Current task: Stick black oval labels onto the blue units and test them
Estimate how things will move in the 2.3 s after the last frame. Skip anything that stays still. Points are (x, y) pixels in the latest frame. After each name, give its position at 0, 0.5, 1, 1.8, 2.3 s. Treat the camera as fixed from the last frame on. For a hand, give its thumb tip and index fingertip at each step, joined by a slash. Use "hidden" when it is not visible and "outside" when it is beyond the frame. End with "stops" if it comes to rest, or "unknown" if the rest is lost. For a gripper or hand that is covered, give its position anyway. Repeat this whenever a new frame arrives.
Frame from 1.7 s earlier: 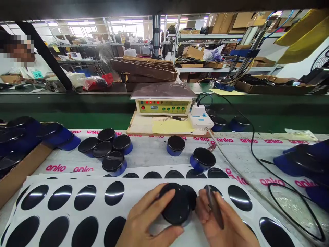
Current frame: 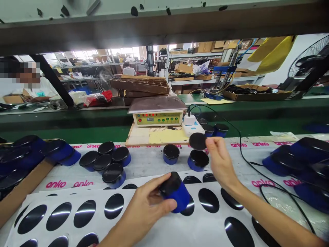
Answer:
blue cylindrical unit: (175, 192) (189, 209) (171, 212) (174, 221) (173, 221)
black oval label: (198, 141) (211, 190) (195, 211) (174, 218) (174, 218)
left hand: (175, 198)/(173, 176) (174, 197)/(184, 201) (179, 235)/(169, 191) stops
right hand: (208, 139)/(206, 145) (221, 180)/(204, 192) (197, 197)/(194, 202) (183, 204)/(187, 217) (182, 205)/(187, 219)

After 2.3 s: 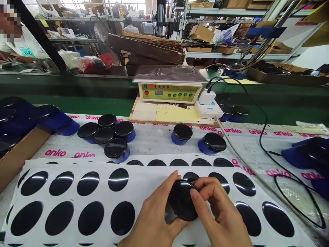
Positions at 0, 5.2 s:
blue cylindrical unit: (181, 202) (40, 143)
blue cylindrical unit: (212, 144) (169, 193)
black oval label: (184, 200) (38, 139)
black oval label: (191, 178) (192, 186)
left hand: (188, 215)/(177, 173) (150, 208)/(171, 182)
right hand: (195, 190)/(199, 203) (204, 192)/(180, 186)

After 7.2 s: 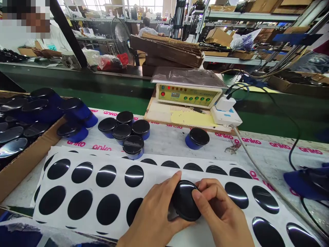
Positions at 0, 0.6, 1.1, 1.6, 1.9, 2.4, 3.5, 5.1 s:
blue cylindrical unit: (184, 201) (187, 199) (63, 121) (58, 125) stops
blue cylindrical unit: (133, 147) (133, 147) (133, 147) (135, 147) (133, 164) (173, 200) (180, 202) hidden
black oval label: (187, 200) (188, 199) (60, 118) (51, 119) stops
black oval label: (134, 211) (134, 211) (134, 211) (134, 211) (140, 221) (193, 210) (179, 200) hidden
left hand: (187, 220)/(179, 173) (186, 217)/(198, 186) (84, 126)/(58, 107) (140, 151)/(130, 135) (138, 171)/(122, 155) (181, 219)/(170, 179) (186, 220)/(176, 178) (130, 145)/(120, 119)
right hand: (196, 190)/(200, 204) (201, 191)/(213, 198) unknown

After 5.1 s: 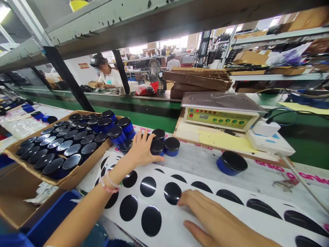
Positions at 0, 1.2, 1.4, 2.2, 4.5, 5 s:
blue cylindrical unit: (232, 163) (242, 163) (281, 185) (309, 237) hidden hidden
blue cylindrical unit: (157, 148) (189, 170) stops
blue cylindrical unit: (159, 135) (161, 135) (162, 135) (173, 140) stops
left hand: (161, 159)/(155, 135) (181, 148)/(177, 134) (174, 137)/(168, 130) outside unknown

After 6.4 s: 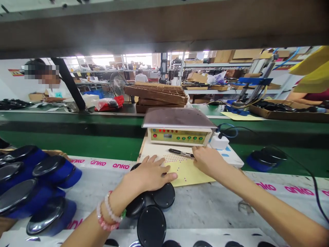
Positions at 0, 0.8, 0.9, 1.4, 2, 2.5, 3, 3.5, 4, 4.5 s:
black pen: (181, 153) (185, 144) (184, 145) (183, 145) (186, 145) (185, 145) (187, 145) (190, 145) stops
right hand: (187, 154)/(190, 152) (162, 148)/(171, 154) (162, 149)/(170, 155) (161, 151)/(170, 156) (163, 150)/(173, 155) (163, 150)/(173, 155) (165, 151)/(174, 156) (167, 150)/(176, 155) stops

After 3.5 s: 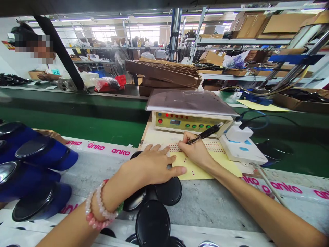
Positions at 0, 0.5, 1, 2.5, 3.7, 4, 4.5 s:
black pen: (204, 134) (204, 134) (205, 134) (209, 134) (217, 134) (215, 135) (221, 135)
right hand: (174, 138)/(184, 145) (174, 138)/(185, 146) (175, 139)/(187, 146) (180, 138)/(192, 146) (185, 138)/(196, 146) (184, 139)/(196, 146) (189, 139)/(201, 145)

